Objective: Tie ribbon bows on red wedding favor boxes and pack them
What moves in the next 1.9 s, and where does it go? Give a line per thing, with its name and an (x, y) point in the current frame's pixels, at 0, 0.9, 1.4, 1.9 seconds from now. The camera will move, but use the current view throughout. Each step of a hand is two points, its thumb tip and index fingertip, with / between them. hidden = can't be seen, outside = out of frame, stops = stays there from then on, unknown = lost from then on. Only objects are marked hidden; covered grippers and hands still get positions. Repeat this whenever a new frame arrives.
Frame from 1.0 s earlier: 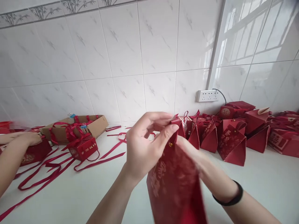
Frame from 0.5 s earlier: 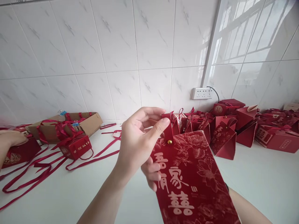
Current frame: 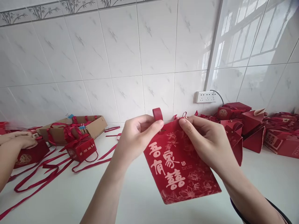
red floral triangular favor box with loop tab: (180, 162) (185, 164) hidden hidden
right hand: (180, 121)/(186, 138) (201, 137)/(208, 154) unknown

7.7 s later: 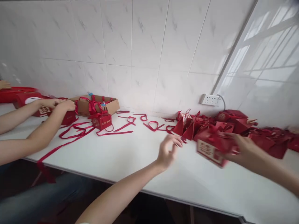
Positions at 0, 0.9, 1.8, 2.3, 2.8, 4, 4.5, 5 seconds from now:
red favor box with gold lettering and ribbon bow: hidden (170, 109) (165, 136) (166, 137) (169, 138) (174, 141) (172, 144) (173, 145)
left hand: (180, 146)/(182, 150) (173, 109)/(164, 93) (168, 136)/(160, 128) (168, 137)/(160, 129) (169, 142)/(162, 127) (167, 138)/(162, 136) (169, 132)/(166, 135) unknown

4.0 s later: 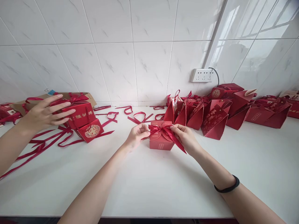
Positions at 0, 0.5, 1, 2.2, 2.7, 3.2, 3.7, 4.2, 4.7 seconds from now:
red favor box with gold lettering and ribbon bow: (161, 136) (160, 140) (161, 141) (161, 143) (161, 143) (161, 143) (161, 144) (161, 144) (164, 144)
left hand: (151, 133)/(146, 132) (153, 125)/(151, 128) unknown
right hand: (169, 125)/(171, 132) (168, 128)/(169, 132) (169, 129)/(173, 132) (170, 131)/(172, 133) (170, 134)/(174, 135) (169, 141)/(170, 142) (174, 143)/(174, 148) (168, 153)/(171, 160) (173, 130)/(184, 143)

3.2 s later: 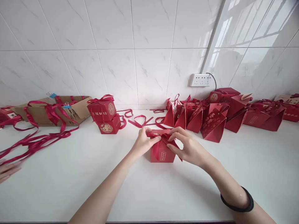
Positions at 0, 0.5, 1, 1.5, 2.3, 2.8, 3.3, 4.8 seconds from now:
red favor box with gold lettering and ribbon bow: (163, 146) (163, 147) (162, 147) (166, 147) (162, 141) (164, 141) (161, 138) (161, 137)
left hand: (161, 136)/(152, 132) (162, 137)/(155, 133) (164, 135)/(156, 134) (169, 143)/(157, 135) (165, 144)/(156, 132) (165, 143)/(156, 130) (160, 149)/(152, 122) (157, 135)/(151, 129)
right hand: (170, 144)/(171, 145) (175, 146)/(176, 150) (170, 156)/(173, 163) (174, 133)/(185, 146) (174, 138)/(172, 138) (169, 134)/(177, 140) (168, 133)/(175, 140) unknown

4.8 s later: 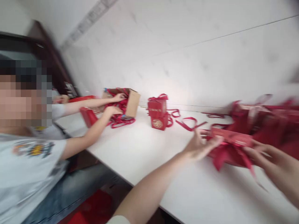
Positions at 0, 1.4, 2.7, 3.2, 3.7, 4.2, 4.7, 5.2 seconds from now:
red favor box with gold lettering and ribbon bow: (230, 147) (223, 141) (222, 142) (217, 139) (249, 148) hidden hidden hidden
left hand: (225, 142)/(211, 133) (225, 140)/(207, 127) (217, 139)/(211, 142) (215, 143)/(208, 139) (235, 151)/(233, 150) unknown

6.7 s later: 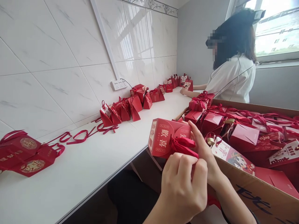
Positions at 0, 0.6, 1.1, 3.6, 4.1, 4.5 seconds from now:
red favor box with gold lettering and ribbon bow: (170, 139) (214, 149) (252, 118) hidden hidden hidden
left hand: (195, 163)/(203, 162) (149, 144)/(147, 144) (187, 145)/(190, 135) unknown
right hand: (183, 147)/(188, 121) (216, 163)/(226, 127) (250, 120)/(288, 101) unknown

